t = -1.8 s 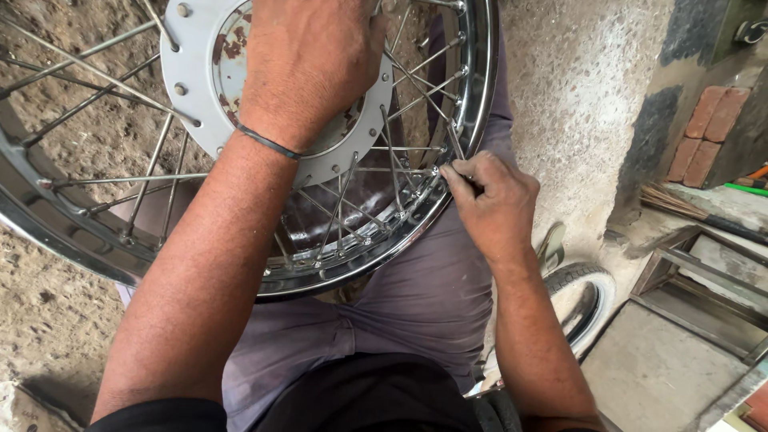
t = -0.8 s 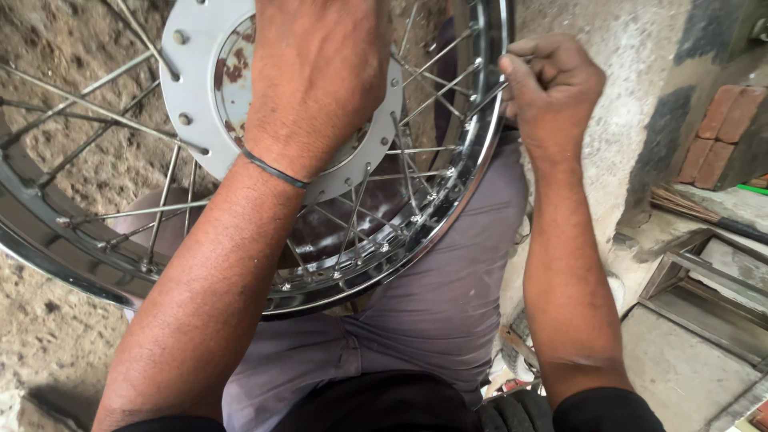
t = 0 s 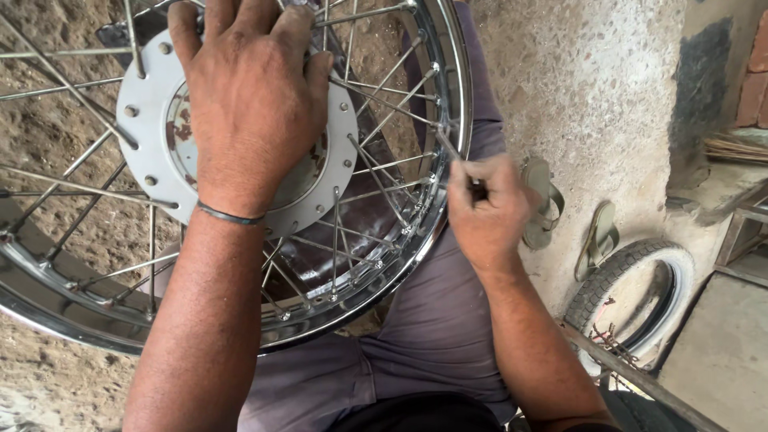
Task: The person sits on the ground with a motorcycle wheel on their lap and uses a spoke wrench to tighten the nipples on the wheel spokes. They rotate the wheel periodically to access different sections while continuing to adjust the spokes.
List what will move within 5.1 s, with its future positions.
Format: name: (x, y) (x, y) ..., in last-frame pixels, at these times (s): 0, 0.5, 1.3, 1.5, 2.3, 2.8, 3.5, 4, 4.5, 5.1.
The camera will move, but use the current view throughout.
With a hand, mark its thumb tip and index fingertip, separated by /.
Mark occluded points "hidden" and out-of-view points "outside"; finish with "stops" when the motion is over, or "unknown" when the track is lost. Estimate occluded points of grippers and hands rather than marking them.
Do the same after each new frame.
chrome spoked motorcycle wheel: (226, 126) (220, 128) (212, 130) (219, 132) (219, 133) (208, 135) (221, 134) (226, 137) (234, 131) (224, 131)
small silver spoke wrench: (457, 158) (439, 159) (457, 86) (498, 90) (431, 160) (444, 140) (509, 102) (463, 129) (473, 137) (454, 147)
left hand: (311, 63)/(297, 23) (301, 60)/(290, 20) (312, 50)/(292, 29) (311, 52)/(293, 19) (315, 58)/(292, 34) (304, 48)/(288, 47) (320, 58)/(295, 40) (327, 71)/(308, 47) (329, 75)/(312, 58) (333, 75)/(313, 60)
right hand: (456, 161)/(468, 172) (422, 152)/(439, 141) (451, 42)/(461, 52) (487, 70)/(496, 84) (414, 155)/(431, 153) (446, 114)/(452, 149) (501, 88)/(504, 97) (465, 132)/(472, 127) (474, 135)/(478, 134) (460, 131)/(462, 119)

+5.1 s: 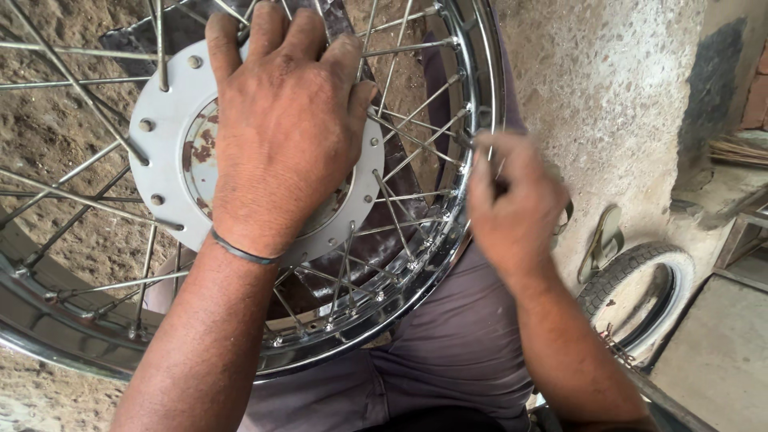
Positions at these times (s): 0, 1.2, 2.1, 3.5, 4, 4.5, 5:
chrome spoked motorcycle wheel: (244, 150) (239, 160) (241, 159) (241, 163) stops
small silver spoke wrench: (484, 160) (482, 186) (502, 135) (488, 174) (465, 191) stops
right hand: (490, 142)/(494, 131) (475, 191)/(480, 193) (509, 132)/(512, 132) (482, 171)/(485, 170) (441, 231)/(447, 195) (446, 226)/(455, 199) (444, 233)/(453, 206)

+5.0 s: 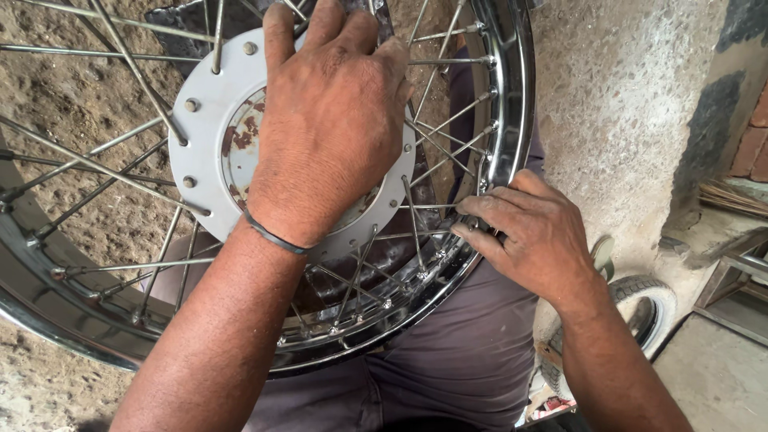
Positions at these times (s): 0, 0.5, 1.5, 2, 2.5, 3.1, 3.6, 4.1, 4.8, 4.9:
small silver spoke wrench: (479, 192) (477, 190) (472, 187) (524, 155) (505, 165) (469, 184) (516, 164) (476, 185) (513, 135) (518, 149)
right hand: (455, 234)/(466, 208) (455, 236)/(469, 210) (451, 227)/(465, 205) (531, 148)/(522, 156) (478, 172)/(487, 162) (448, 219)/(464, 203) (523, 158)/(517, 162) (448, 229)/(468, 198) (536, 124)/(522, 132) (525, 146)/(517, 149)

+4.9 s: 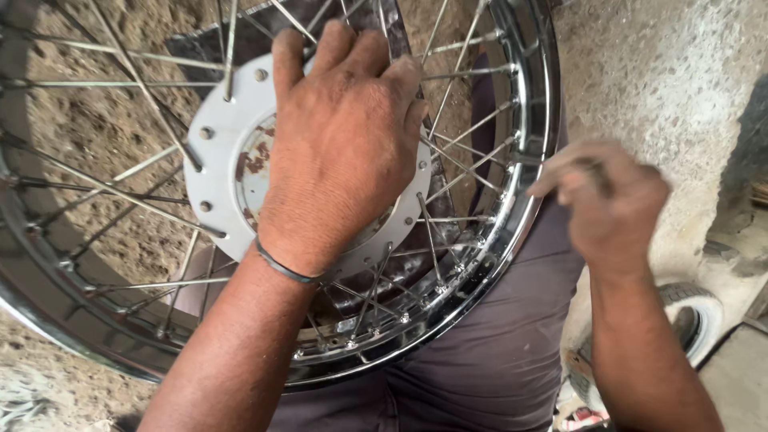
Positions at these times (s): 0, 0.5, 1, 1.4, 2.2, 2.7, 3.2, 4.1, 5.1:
small silver spoke wrench: (550, 162) (544, 156) (508, 202) (542, 147) (549, 144) (496, 203) (536, 178) (504, 197) (521, 198)
left hand: (419, 99)/(404, 90) (422, 99)/(405, 84) (424, 99)/(405, 85) (425, 98)/(408, 85) (426, 106)/(408, 93) (425, 103)/(409, 80) (424, 110)/(404, 93) (431, 101)/(414, 74) (427, 113)/(410, 79)
right hand: (557, 159)/(548, 162) (531, 165)/(531, 165) (488, 220)/(500, 208) (564, 130)/(542, 143) (571, 133)/(552, 147) (474, 237)/(491, 220) (546, 183)/(539, 187) (485, 231)/(498, 213) (507, 196)/(509, 182)

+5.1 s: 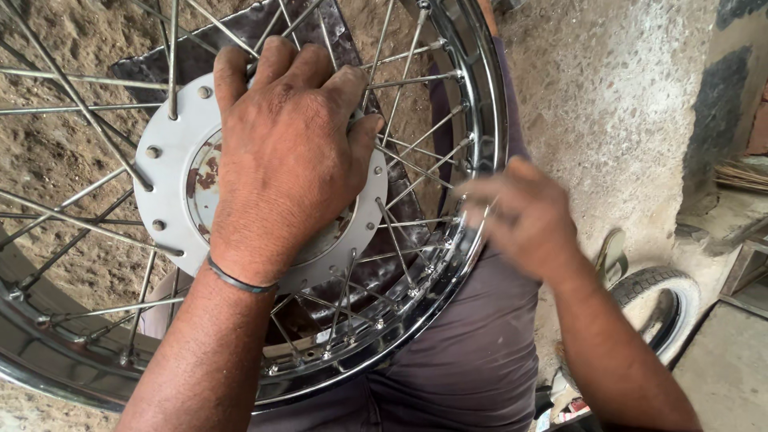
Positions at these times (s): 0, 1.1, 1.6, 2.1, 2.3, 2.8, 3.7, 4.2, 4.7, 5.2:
small silver spoke wrench: (478, 192) (508, 148) (486, 184) (471, 192) (487, 190) (494, 145) (503, 153) (493, 180) (442, 203) (450, 205)
right hand: (464, 192)/(466, 178) (531, 129)/(513, 146) (454, 198)/(468, 194) (461, 200)/(476, 196) (460, 212)/(477, 205) (488, 149)/(481, 158) (498, 147)/(497, 152) (488, 179)/(491, 178) (422, 245)/(440, 226) (426, 252)/(439, 232)

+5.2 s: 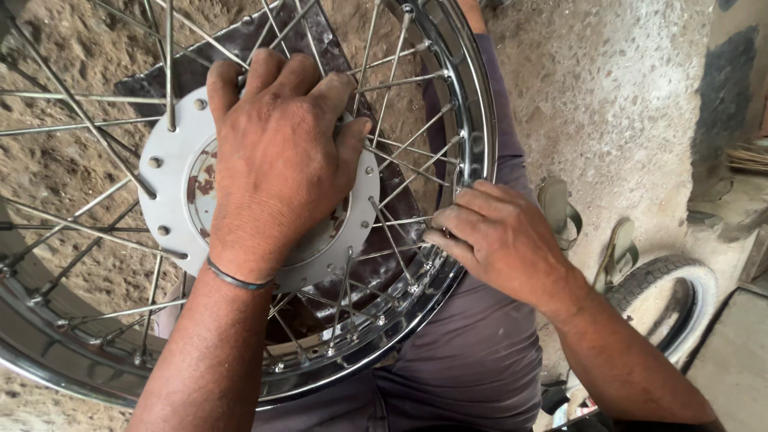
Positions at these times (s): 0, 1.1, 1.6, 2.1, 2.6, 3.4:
chrome spoked motorcycle wheel: (244, 187) (245, 189) (240, 193) (245, 193) (258, 192) (291, 187)
small silver spoke wrench: (450, 200) (437, 203) (465, 118) (478, 178) (474, 187) (536, 129)
left hand: (362, 125)/(343, 98) (356, 128)/(338, 93) (356, 129)/(340, 92) (354, 138)/(339, 98) (361, 139)/(342, 102) (426, 166)/(423, 157)
right hand: (427, 248)/(440, 228) (432, 239)/(439, 239) (460, 115)/(454, 111) (487, 189)/(491, 185) (474, 199)/(484, 195) (552, 135)/(545, 139)

